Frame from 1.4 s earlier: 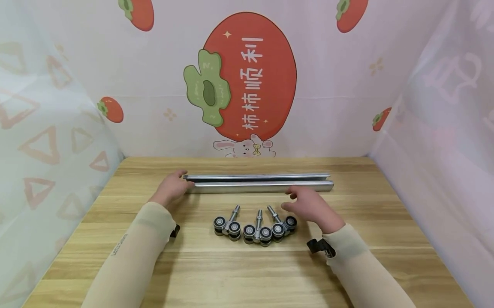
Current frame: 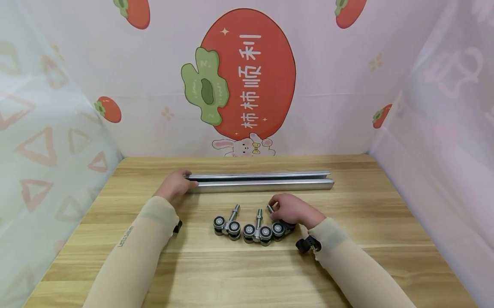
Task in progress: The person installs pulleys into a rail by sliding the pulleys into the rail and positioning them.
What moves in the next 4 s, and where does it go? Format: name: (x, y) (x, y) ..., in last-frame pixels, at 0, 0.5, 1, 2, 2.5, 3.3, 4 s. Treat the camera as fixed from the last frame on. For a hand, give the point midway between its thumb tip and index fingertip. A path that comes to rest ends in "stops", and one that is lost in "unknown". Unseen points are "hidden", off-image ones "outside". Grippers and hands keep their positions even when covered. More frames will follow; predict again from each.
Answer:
metal four-wheel pulley with bolt: (281, 223) (281, 223) (282, 222) (289, 208) stops
right hand: (266, 213) (266, 212) (269, 209) (282, 189) (288, 190) (287, 198) (289, 196)

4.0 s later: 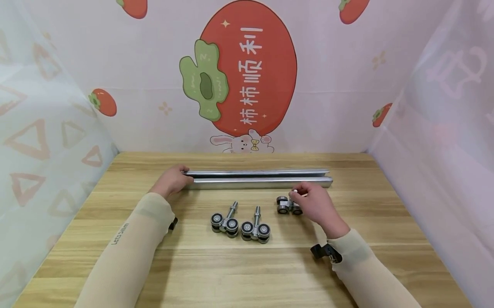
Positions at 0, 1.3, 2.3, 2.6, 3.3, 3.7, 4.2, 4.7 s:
metal four-wheel pulley with bolt: (289, 204) (304, 201) (330, 194) (339, 191) (354, 186) (358, 184) (351, 182) (342, 180)
right hand: (288, 194) (305, 190) (335, 182) (344, 180) (359, 176) (364, 174) (358, 172) (349, 170)

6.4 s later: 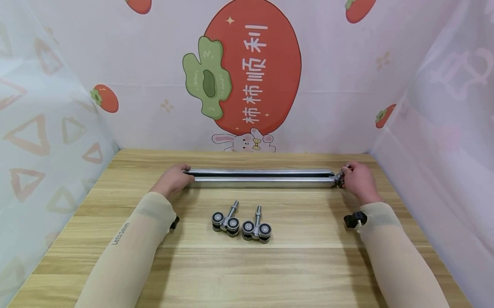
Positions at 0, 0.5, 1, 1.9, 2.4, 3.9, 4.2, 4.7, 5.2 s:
metal four-wheel pulley with bolt: (338, 179) (334, 177) (329, 176) (312, 175) (301, 174) (258, 174) (248, 173) (230, 172) (215, 172)
right hand: (341, 169) (333, 170) (329, 170) (311, 169) (299, 168) (254, 170) (243, 170) (225, 171) (209, 171)

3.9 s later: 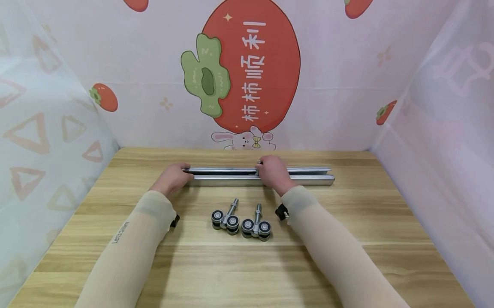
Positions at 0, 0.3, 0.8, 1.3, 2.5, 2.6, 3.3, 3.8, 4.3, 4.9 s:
metal four-wheel pulley with bolt: (258, 172) (247, 171) (229, 170) (214, 171) (186, 169) stops
right hand: (254, 168) (242, 168) (225, 169) (208, 169) (182, 169) (182, 169) (229, 153) (256, 160) (260, 194) (258, 203)

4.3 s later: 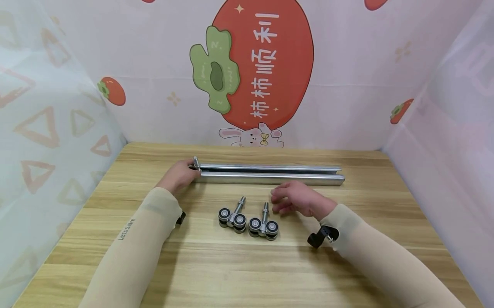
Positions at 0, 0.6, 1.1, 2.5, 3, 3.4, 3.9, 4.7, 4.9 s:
metal four-wheel pulley with bolt: (264, 223) (264, 223) (263, 224) (274, 206) (274, 209) (273, 209) (288, 207) (318, 203) (330, 201)
right hand: (268, 193) (265, 203) (260, 206) (269, 185) (273, 197) (275, 201) (291, 199) (322, 195) (333, 194)

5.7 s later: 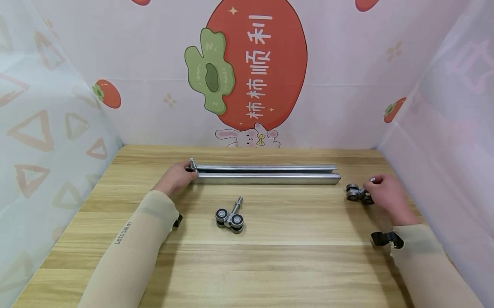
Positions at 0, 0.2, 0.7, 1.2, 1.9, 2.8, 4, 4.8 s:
metal four-wheel pulley with bolt: (360, 192) (365, 189) (369, 182) (368, 176) (349, 175) (341, 173) (319, 171) (284, 170)
right hand: (367, 186) (372, 181) (378, 172) (376, 166) (355, 166) (341, 166) (320, 167) (281, 167)

